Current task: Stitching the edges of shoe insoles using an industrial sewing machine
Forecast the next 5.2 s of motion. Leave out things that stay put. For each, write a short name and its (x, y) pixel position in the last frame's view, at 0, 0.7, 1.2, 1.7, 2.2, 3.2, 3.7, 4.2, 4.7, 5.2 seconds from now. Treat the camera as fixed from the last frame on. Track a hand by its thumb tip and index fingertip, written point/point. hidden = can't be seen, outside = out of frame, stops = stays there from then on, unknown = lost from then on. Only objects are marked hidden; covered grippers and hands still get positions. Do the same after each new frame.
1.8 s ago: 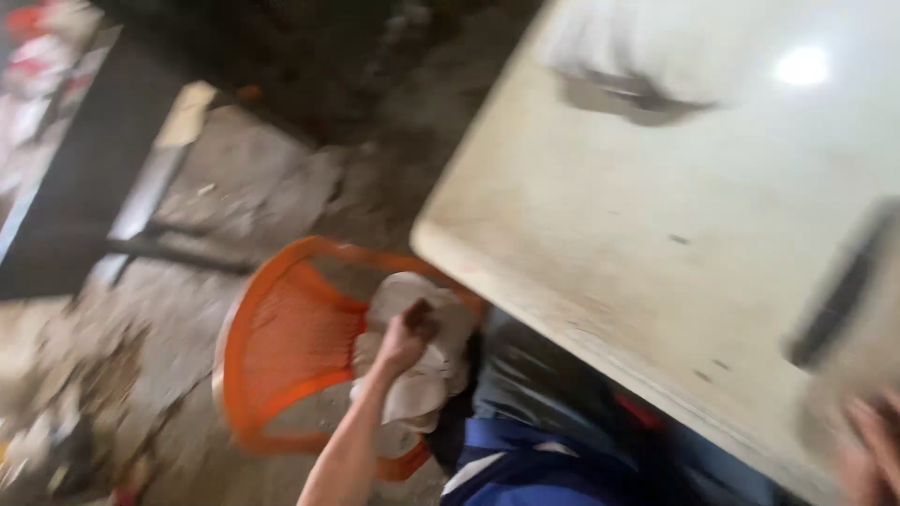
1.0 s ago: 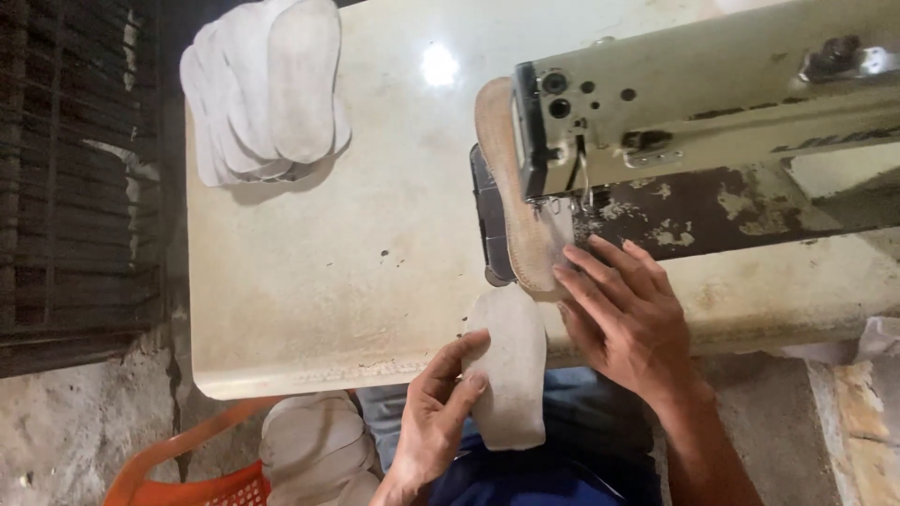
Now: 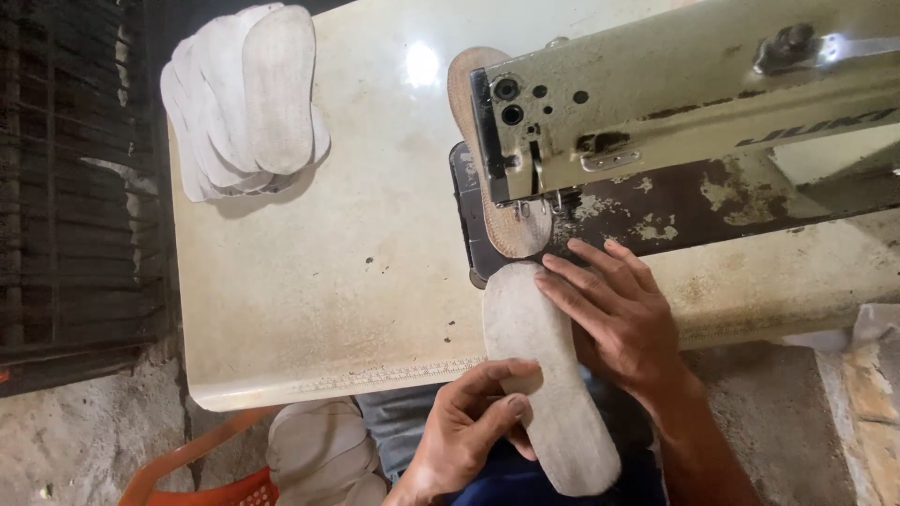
tan-stained insole: (481, 157) (486, 51) (486, 51) (486, 51) (486, 44) (423, 46) (283, 87) stops
white fabric insole: (546, 377) (548, 353) (547, 327) (542, 287) (538, 279) (509, 245) (491, 231) (473, 223) (466, 217) (461, 211)
left hand: (521, 398)/(534, 369) (515, 360)/(527, 332) (512, 336)/(526, 312) (430, 249)/(434, 232) (476, 106)/(444, 68) (398, 80)/(391, 85) (150, 162)/(129, 138) (292, 464)/(280, 465) (344, 457)/(339, 447) (325, 435)/(331, 432)
right hand: (566, 297)/(540, 276) (552, 309)/(547, 272) (547, 312)/(546, 271) (563, 295)/(542, 275) (556, 303)/(539, 273) (560, 318)/(515, 290) (544, 318)/(518, 294) (541, 311)/(525, 284) (543, 302)/(535, 280) (538, 299)/(537, 274)

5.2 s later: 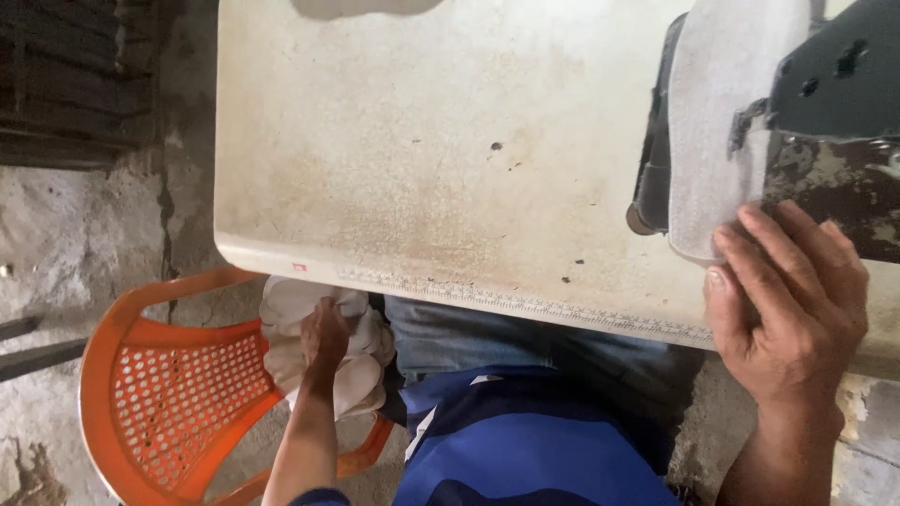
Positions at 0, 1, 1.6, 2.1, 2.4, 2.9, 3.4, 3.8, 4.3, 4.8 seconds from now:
white fabric insole: (720, 119) outside outside outside outside outside outside outside outside outside
white fabric insole: hidden (652, 308) (727, 295) (723, 307) (734, 293) (749, 260) (731, 249) (729, 235) (705, 214) (701, 174)
left hand: (332, 309)/(338, 307) (611, 290)/(639, 269) (716, 315)/(715, 250) (696, 305)/(704, 266) (705, 288)/(706, 248) (666, 108)/(660, 78) outside outside outside (206, 299)/(176, 292)
right hand: (719, 268)/(719, 234) (719, 291)/(754, 243) (752, 257)/(773, 222) (758, 244)/(775, 195) (724, 280)/(769, 217) (788, 258)/(747, 224) (756, 264)/(750, 218) (720, 284)/(731, 230) (736, 296)/(711, 241) (705, 285)/(713, 243)

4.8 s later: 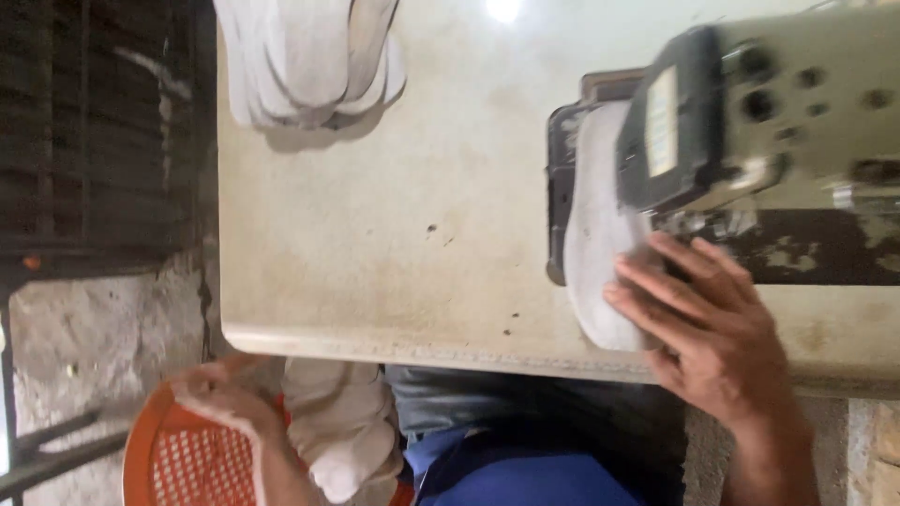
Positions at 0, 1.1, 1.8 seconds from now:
white fabric insole: (602, 228) (607, 181) (616, 143)
left hand: (227, 379)/(202, 374) (338, 368)/(322, 382) (306, 375)/(316, 385)
right hand: (631, 323)/(617, 287) (630, 299)/(615, 277) (636, 283)/(625, 263)

